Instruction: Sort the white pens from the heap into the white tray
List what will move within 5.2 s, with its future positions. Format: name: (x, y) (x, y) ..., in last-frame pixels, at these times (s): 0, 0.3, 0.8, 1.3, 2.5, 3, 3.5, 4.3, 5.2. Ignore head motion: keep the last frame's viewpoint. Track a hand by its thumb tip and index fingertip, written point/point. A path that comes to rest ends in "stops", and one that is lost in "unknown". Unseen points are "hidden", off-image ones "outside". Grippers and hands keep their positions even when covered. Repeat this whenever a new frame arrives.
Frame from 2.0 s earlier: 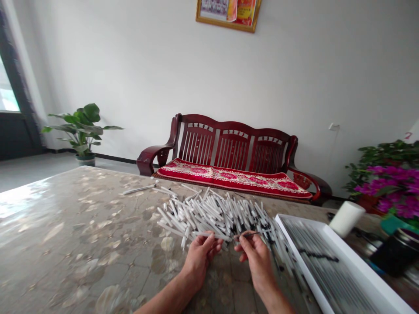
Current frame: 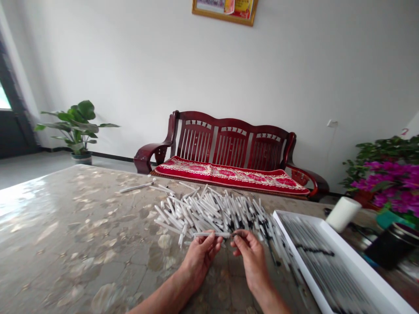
white pen: (211, 234) (212, 234) (213, 236) (213, 237) (216, 241) (215, 240) (214, 240) (226, 257) (218, 237)
left hand: (214, 234)/(213, 234) (216, 234)/(213, 234) (220, 235)/(215, 237) (221, 236)/(216, 238) (221, 238)/(218, 242) (220, 237)/(219, 243) (221, 238)/(219, 244) (229, 244)/(228, 254) (218, 233)/(213, 234)
right hand: (235, 235)/(235, 234) (233, 236)/(232, 235) (233, 236)/(232, 238) (233, 236)/(231, 245) (235, 234)/(234, 249) (235, 234)/(233, 254) (232, 235)/(232, 257) (244, 232)/(238, 238) (247, 241)/(236, 236)

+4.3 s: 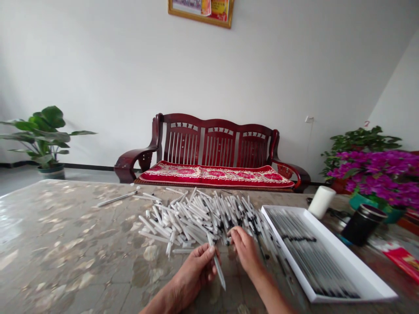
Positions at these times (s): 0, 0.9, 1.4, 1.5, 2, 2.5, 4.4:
white pen: (215, 260) (207, 240) (204, 238) (205, 238) (207, 240) (206, 242) hidden
clear pen cap: hidden hidden (229, 234) (227, 235) (222, 239) (220, 242) hidden
left hand: (217, 246)/(217, 256) (207, 236)/(203, 238) (205, 235)/(200, 239) (205, 235)/(200, 239) (206, 236)/(201, 240) (206, 239)/(203, 241) unknown
right hand: (233, 231)/(228, 238) (237, 240)/(226, 237) (230, 234)/(231, 234) (227, 235)/(228, 236) (226, 239)/(223, 239) (220, 242)/(220, 241) (304, 219)/(301, 220)

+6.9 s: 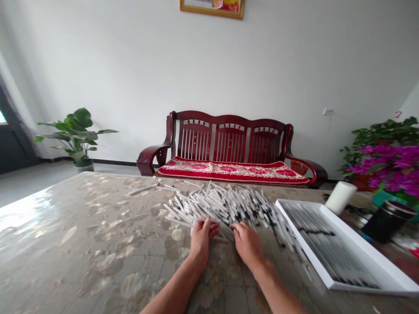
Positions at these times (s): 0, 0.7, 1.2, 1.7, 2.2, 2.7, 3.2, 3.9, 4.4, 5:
white pen: (206, 222) (206, 222) (206, 220) (204, 220) (206, 221) (226, 229) (215, 219) (215, 221) (217, 222) (219, 225)
black pen tip: hidden hidden hidden hidden hidden hidden (244, 226) (238, 222) (235, 223) hidden
left hand: (210, 215)/(209, 218) (213, 215)/(212, 219) (209, 214)/(209, 219) (205, 216)/(206, 219) (209, 214)/(208, 219) (230, 223)/(228, 229) (217, 217)/(214, 219) (221, 219)/(218, 221) (224, 221)/(221, 222) (228, 224)/(223, 226)
right hand: (236, 229)/(229, 227) (236, 233)/(231, 231) (247, 238)/(241, 238) (249, 233)/(245, 235) (247, 233)/(242, 235) (232, 235)/(238, 237) (245, 226)/(243, 228) (238, 223)/(238, 225) (236, 223)/(235, 223) (239, 222)/(237, 233)

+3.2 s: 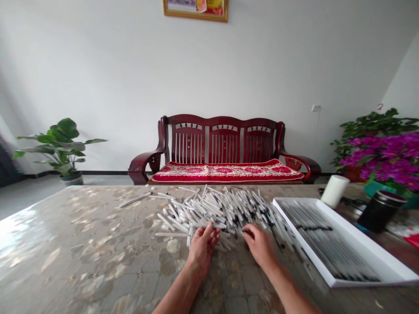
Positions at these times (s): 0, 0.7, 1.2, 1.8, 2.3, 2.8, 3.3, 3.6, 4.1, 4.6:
white pen: (212, 226) (212, 228) (214, 229) (217, 233) (217, 232) (219, 234) (217, 233) (220, 232) (219, 239) (207, 225)
black pen tip: (243, 230) (236, 227) (233, 228) hidden hidden hidden hidden hidden hidden hidden
left hand: (214, 223)/(210, 226) (218, 226)/(215, 228) (221, 228)/(218, 229) (225, 231)/(220, 232) (226, 231)/(221, 233) (227, 231)/(222, 234) (226, 231)/(222, 235) (229, 232)/(224, 233) (219, 225)/(218, 233) (211, 220)/(206, 222)
right hand: (243, 231)/(241, 232) (236, 229)/(236, 230) (234, 229)/(233, 228) (236, 227)/(235, 239) (236, 228)/(234, 239) (236, 227)/(237, 242) (234, 229)/(234, 242) (238, 224)/(239, 244) (233, 230)/(229, 234) (234, 236)/(231, 236)

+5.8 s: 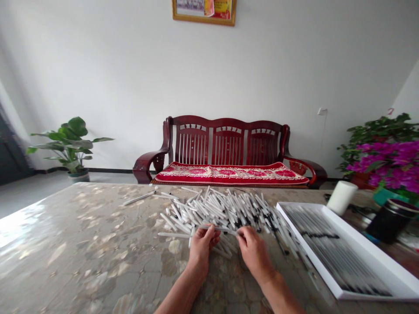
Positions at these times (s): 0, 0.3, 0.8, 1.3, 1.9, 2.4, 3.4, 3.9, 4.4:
white pen: (217, 229) (217, 229) (219, 232) (228, 236) (228, 233) (268, 226) hidden hidden hidden
left hand: (216, 225)/(212, 227) (217, 225)/(213, 229) (220, 227)/(216, 230) (227, 233)/(223, 234) (224, 232)/(221, 231) (229, 243)/(228, 239) (214, 227)/(211, 229) (216, 227)/(214, 230) (224, 236)/(221, 231)
right hand: (241, 233)/(237, 236) (241, 233)/(237, 236) (237, 236)/(232, 235) (237, 243)/(237, 249) (240, 238)/(234, 229) (272, 217)/(266, 219) (315, 238)/(316, 244) (244, 221)/(247, 223) (250, 234)/(253, 246)

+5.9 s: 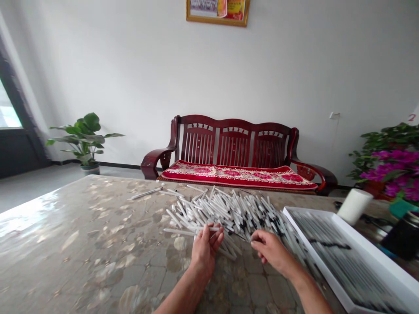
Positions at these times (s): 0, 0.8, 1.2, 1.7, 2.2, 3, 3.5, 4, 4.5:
white pen: (208, 229) (211, 229) (228, 237) (217, 233) (219, 234) (222, 235) stops
black pen tip: hidden hidden hidden (254, 235) (241, 235) (241, 236) hidden hidden hidden
left hand: (208, 226)/(211, 226) (214, 223)/(217, 228) (234, 235)/(234, 240) (226, 232)/(225, 233) (228, 233)/(227, 233) (234, 234)/(230, 234) (234, 233)/(231, 238) (235, 235)/(232, 241) (235, 235)/(233, 240)
right hand: (252, 243)/(251, 244) (250, 245)/(250, 246) (244, 238)/(248, 242) (260, 238)/(255, 238) (241, 235)/(241, 236) (243, 237)/(239, 240) (241, 236)/(237, 239) (242, 234)/(240, 246) (241, 235)/(241, 246)

